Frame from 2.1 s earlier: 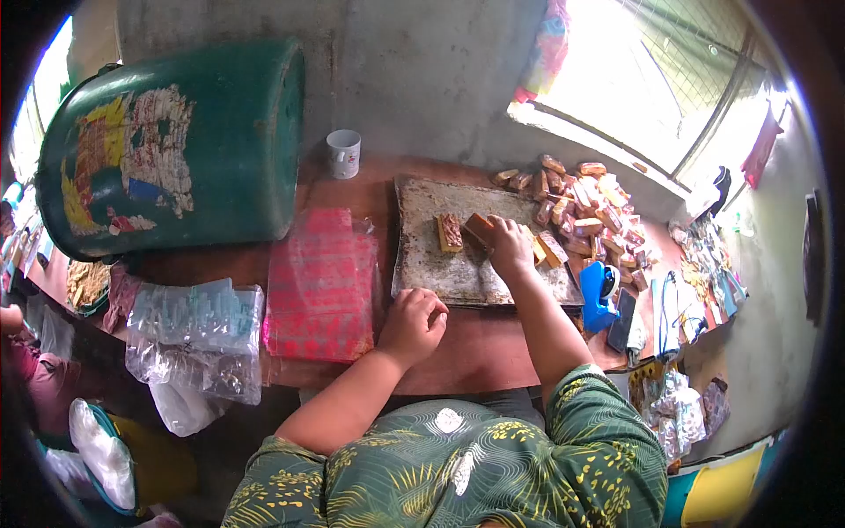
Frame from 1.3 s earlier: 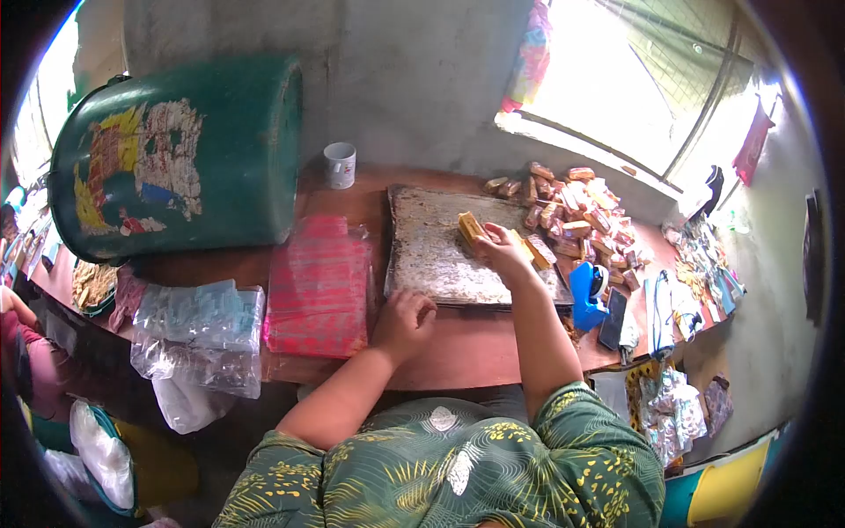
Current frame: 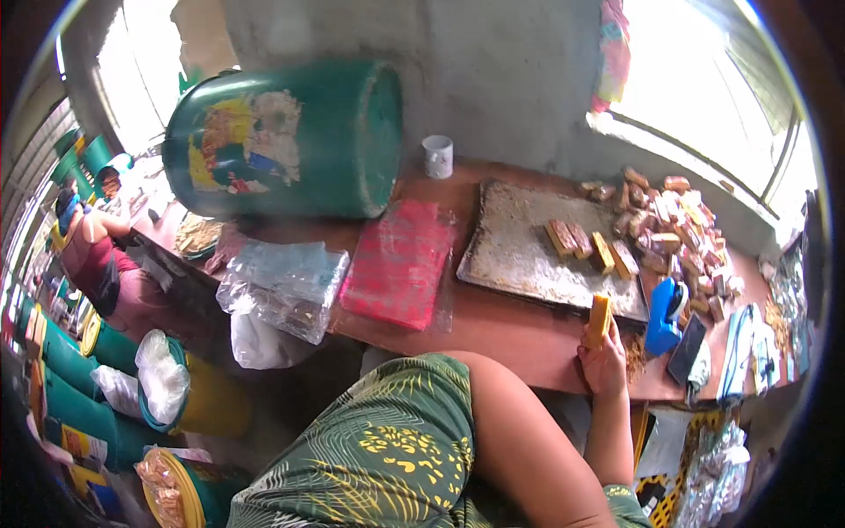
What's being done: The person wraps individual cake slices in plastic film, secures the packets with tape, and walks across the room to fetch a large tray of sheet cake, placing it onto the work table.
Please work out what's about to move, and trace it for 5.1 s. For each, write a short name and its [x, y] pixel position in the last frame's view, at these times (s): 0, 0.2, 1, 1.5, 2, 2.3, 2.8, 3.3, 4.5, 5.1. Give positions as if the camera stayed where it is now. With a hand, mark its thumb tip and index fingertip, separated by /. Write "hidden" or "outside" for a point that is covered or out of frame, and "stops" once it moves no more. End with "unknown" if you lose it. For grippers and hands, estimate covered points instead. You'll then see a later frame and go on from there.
golden cake slice: [598, 321] [605, 319] [601, 318] [598, 314] [597, 314] [598, 314] [489, 337] [632, 332] [523, 338] [523, 338]
clear plastic wrapping sheet: hidden hidden hidden hidden hidden hidden [416, 239] [523, 327] [528, 325] [536, 332]
right hand: [605, 333]/[603, 306] [614, 331]/[608, 307] [610, 330]/[603, 306] [604, 329]/[599, 306] [599, 329]/[597, 307] [600, 329]/[599, 308] [491, 357]/[490, 318] [621, 349]/[647, 320] [521, 393]/[519, 377] [540, 342]/[544, 331]

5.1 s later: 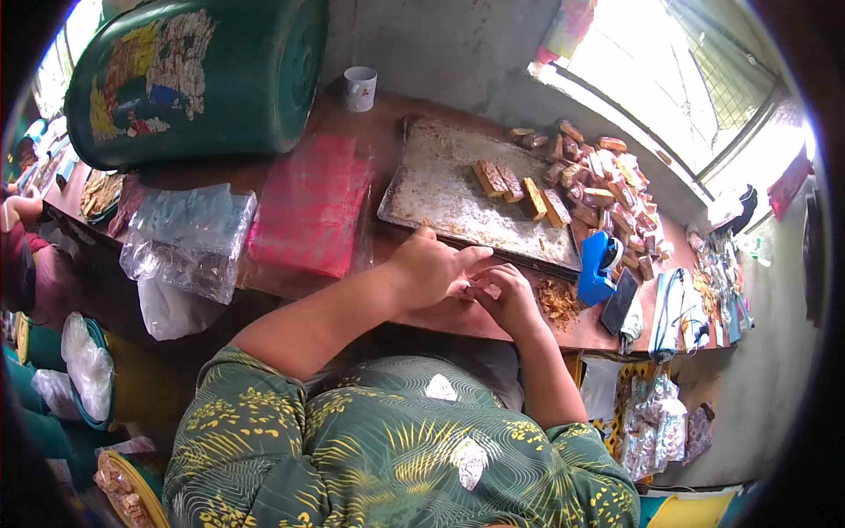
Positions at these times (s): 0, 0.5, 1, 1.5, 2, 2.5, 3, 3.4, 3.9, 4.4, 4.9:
golden cake slice: [461, 286] [461, 286] [454, 297] [452, 298] [476, 284] [499, 297] [499, 307] [496, 304] [489, 295] [497, 315] hidden
clear plastic wrapping sheet: [469, 279] [463, 285] [459, 297] [456, 299] [469, 288] [483, 300] [482, 308] [482, 307] [479, 299] [489, 319] hidden
left hand: [460, 286]/[480, 252] [425, 275]/[436, 267] [425, 283]/[419, 277] [416, 301]/[418, 298] [460, 286]/[457, 266] [477, 324]/[486, 282] [477, 329]/[489, 284] [476, 328]/[489, 283] [479, 314]/[494, 273] [450, 249]/[459, 236] [338, 198]/[325, 197]
right hand: [473, 290]/[477, 278] [500, 292]/[497, 292] [491, 306]/[499, 301] [490, 323]/[480, 313] [468, 335]/[484, 305] [488, 333]/[492, 308] [612, 268]/[634, 259] [595, 301]/[612, 294] [476, 313]/[505, 268] [494, 322]/[488, 278] [532, 205]/[552, 185]

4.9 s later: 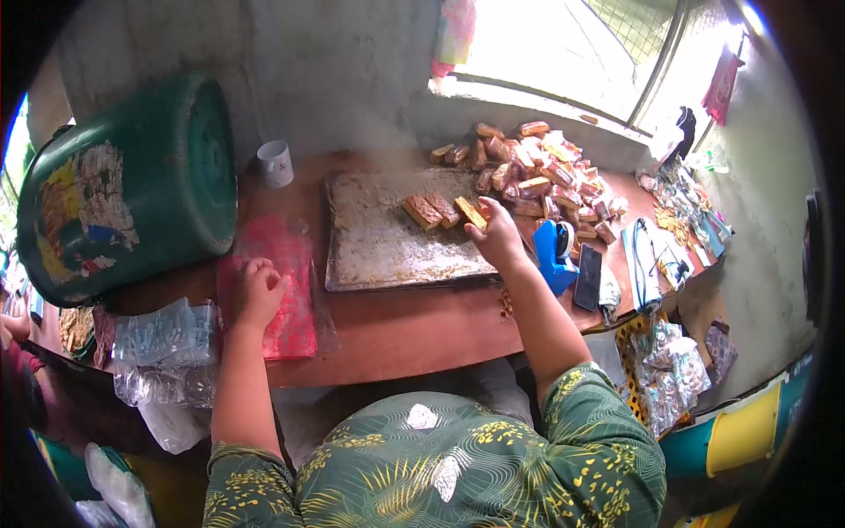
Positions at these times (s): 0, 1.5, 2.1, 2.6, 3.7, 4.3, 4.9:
golden cake slice: [471, 214] [421, 326] [429, 330] [429, 330] [425, 335] [422, 338] [451, 316]
clear plastic wrapping sheet: hidden [429, 347] [427, 317] [445, 317] [429, 332] [425, 336] [449, 316]
left hand: [287, 282]/[275, 283] [398, 360]/[391, 316] [413, 289]/[402, 274] [438, 327]/[443, 293] [393, 334]/[385, 331] [386, 346]/[390, 346] [429, 316]/[435, 299]
right hand: [468, 225]/[482, 198] [440, 338]/[428, 299] [463, 380]/[454, 368] [442, 320]/[443, 307] [461, 330]/[468, 324] [463, 340]/[458, 337] [463, 342]/[471, 310]

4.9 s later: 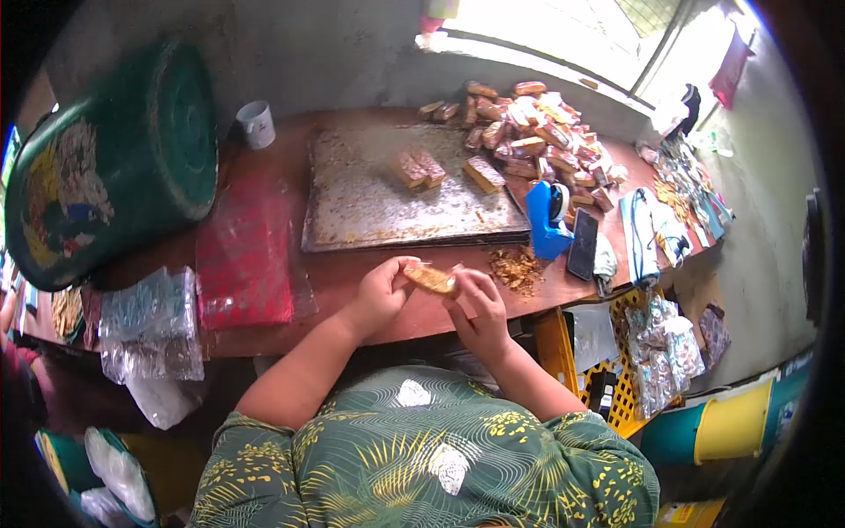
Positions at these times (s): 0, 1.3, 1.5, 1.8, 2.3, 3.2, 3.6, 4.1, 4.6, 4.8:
golden cake slice: [430, 279] [435, 297] [429, 297] [428, 295] [462, 234] hidden hidden hidden hidden hidden
golden cake slice: [483, 174] [483, 174] [483, 174] [483, 174] [483, 174] [484, 238] [485, 249] [405, 278] [402, 288] [402, 288]
clear plastic wrapping sheet: [430, 279] [431, 298] [425, 298] [426, 295] [459, 236] hidden hidden hidden hidden hidden
clear plastic wrapping sheet: hidden hidden hidden hidden hidden [255, 237] [430, 284] [403, 294] [406, 281] [408, 274]
left hand: [410, 279]/[417, 260] [428, 321]/[429, 283] [426, 322]/[427, 284] [426, 298]/[429, 262] [322, 241]/[318, 224] [243, 231]/[241, 235] [446, 329]/[445, 310] [391, 324]/[371, 281] [403, 245]/[383, 211] [412, 246]/[401, 233]
right hand: [444, 307]/[453, 272] [519, 266]/[530, 255] [435, 327]/[439, 294] [424, 309]/[435, 261] [475, 239]/[473, 228] [484, 258]/[503, 231] [483, 272]/[503, 243] [423, 295]/[417, 254] [428, 352]/[415, 332] [435, 327]/[430, 317]

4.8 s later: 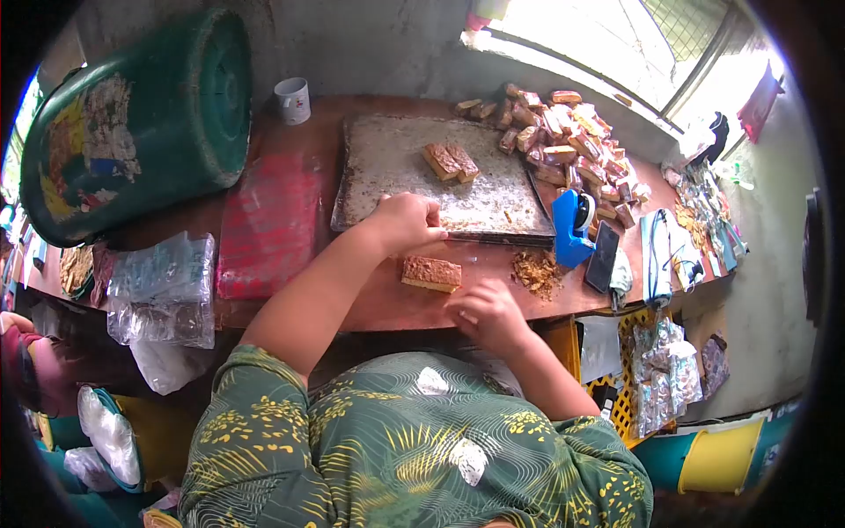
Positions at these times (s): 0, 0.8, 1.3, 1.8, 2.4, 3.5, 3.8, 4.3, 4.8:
golden cake slice: [430, 273] [430, 273] [430, 273] [427, 282] [438, 280] [470, 291] [469, 292] [460, 291] [452, 291]
clear plastic wrapping sheet: [434, 264] [441, 274] [433, 272] [429, 282] [431, 282] [452, 293] [450, 295] stops
left hand: [443, 237]/[432, 223] [421, 270]/[430, 242] [404, 271]/[410, 263] [397, 281]/[393, 274] [405, 296]/[402, 276] [450, 318]/[451, 268] [446, 319]/[449, 272] [446, 315]/[449, 270] [447, 313]/[453, 265]
right hand: [455, 319]/[452, 309] [459, 276]/[467, 268] [459, 280]/[459, 275] [466, 283]/[467, 275] [459, 306]/[457, 289] [593, 228]/[606, 220] [585, 241]/[594, 241] [585, 263]/[589, 267] [446, 306]/[454, 278]

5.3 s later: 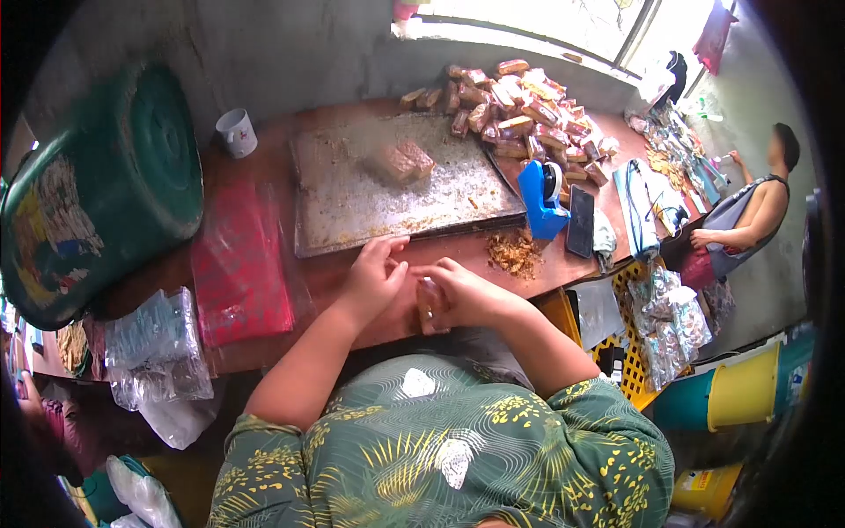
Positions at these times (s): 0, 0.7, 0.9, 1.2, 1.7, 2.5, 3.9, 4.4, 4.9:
golden cake slice: [416, 160] [415, 156] [415, 153] [433, 151] [501, 230] [408, 273] [402, 290] stops
clear plastic wrapping sheet: hidden hidden hidden hidden [246, 251] [401, 299] [411, 279] [404, 281] [405, 291]
left hand: [402, 262]/[405, 238] [252, 265]/[240, 269] [254, 268]/[239, 269] [247, 262]/[239, 266] [230, 250]/[232, 250] [381, 326]/[358, 273] [399, 290]/[405, 244] [362, 281]/[364, 266] [365, 294]/[357, 291]
right hand: [432, 322]/[415, 270] [411, 178]/[427, 142] [421, 169]/[426, 142] [439, 165]/[453, 138] [512, 242]/[505, 220] [429, 290]/[422, 253] [408, 284]/[411, 276] [439, 269]/[435, 270] [439, 284]/[445, 276]

